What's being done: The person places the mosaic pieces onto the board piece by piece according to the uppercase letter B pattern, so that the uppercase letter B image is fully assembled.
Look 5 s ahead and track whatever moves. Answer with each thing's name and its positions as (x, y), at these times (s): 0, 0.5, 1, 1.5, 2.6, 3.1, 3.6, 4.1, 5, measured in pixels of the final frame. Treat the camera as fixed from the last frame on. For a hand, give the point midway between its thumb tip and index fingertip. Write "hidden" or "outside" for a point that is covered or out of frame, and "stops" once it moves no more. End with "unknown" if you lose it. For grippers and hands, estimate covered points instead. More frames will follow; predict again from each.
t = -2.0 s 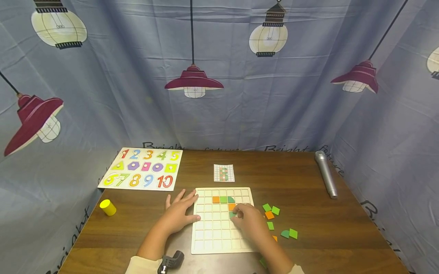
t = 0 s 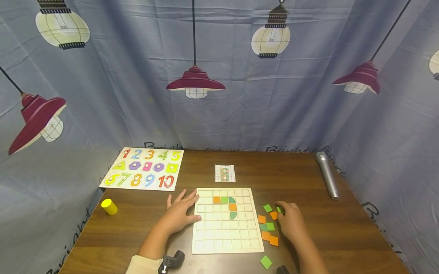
green square tile: (279, 209) (281, 210) (279, 206) (246, 209) (226, 215) stops
right hand: (283, 209) (286, 212) (284, 210) (250, 212) (230, 216) (234, 215) (251, 211) (276, 217) (278, 216)

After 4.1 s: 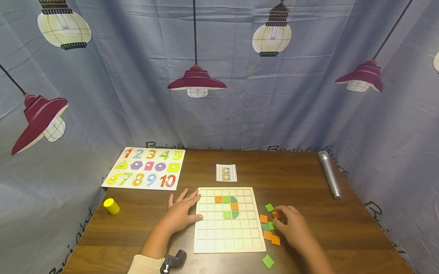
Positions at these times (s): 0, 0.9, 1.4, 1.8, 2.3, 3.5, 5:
orange square tile: (275, 215) (276, 214) (276, 213) (273, 211) (245, 211) (219, 215) (219, 215)
right hand: (278, 217) (280, 215) (281, 217) (277, 214) (248, 214) (222, 217) (235, 208)

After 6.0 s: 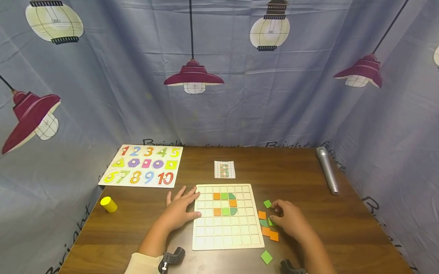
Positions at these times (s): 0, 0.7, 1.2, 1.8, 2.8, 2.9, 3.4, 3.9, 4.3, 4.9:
green square tile: (270, 222) (272, 221) (266, 214) (237, 200) (216, 202) stops
right hand: (275, 215) (276, 225) (269, 216) (239, 203) (220, 205) (220, 205) (220, 204) (233, 197) (252, 196) (271, 201)

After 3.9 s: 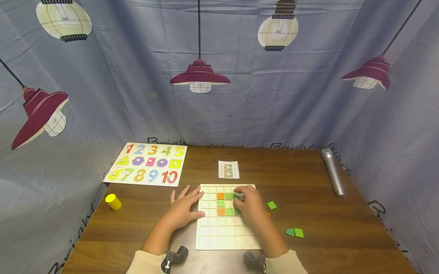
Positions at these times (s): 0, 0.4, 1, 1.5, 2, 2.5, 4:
green square tile: (272, 205) (272, 205) (272, 205) (272, 205) (271, 205) (257, 203) (221, 220)
right hand: (237, 197) (256, 197) (275, 202) (276, 208) (275, 208) (260, 206) (226, 222)

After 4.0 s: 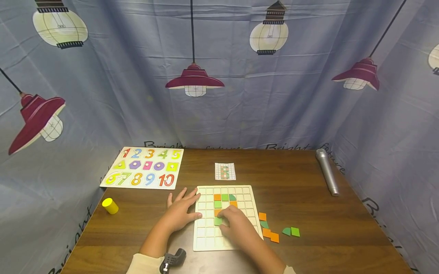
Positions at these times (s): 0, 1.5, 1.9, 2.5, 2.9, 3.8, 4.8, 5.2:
orange square tile: (262, 216) (262, 216) (262, 216) (262, 216) (263, 216) (262, 216) (248, 216) (229, 223)
right hand: (223, 223) (251, 211) (264, 211) (268, 216) (268, 217) (269, 216) (254, 214) (235, 222)

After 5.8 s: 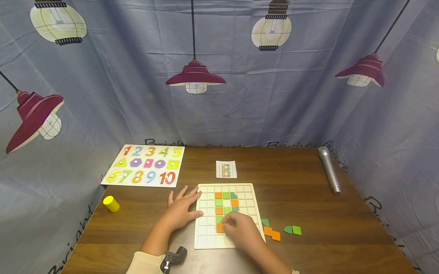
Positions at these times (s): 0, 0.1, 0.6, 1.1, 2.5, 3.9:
right hand: (227, 227) (227, 227) (227, 228) (227, 227) (294, 228) (296, 227)

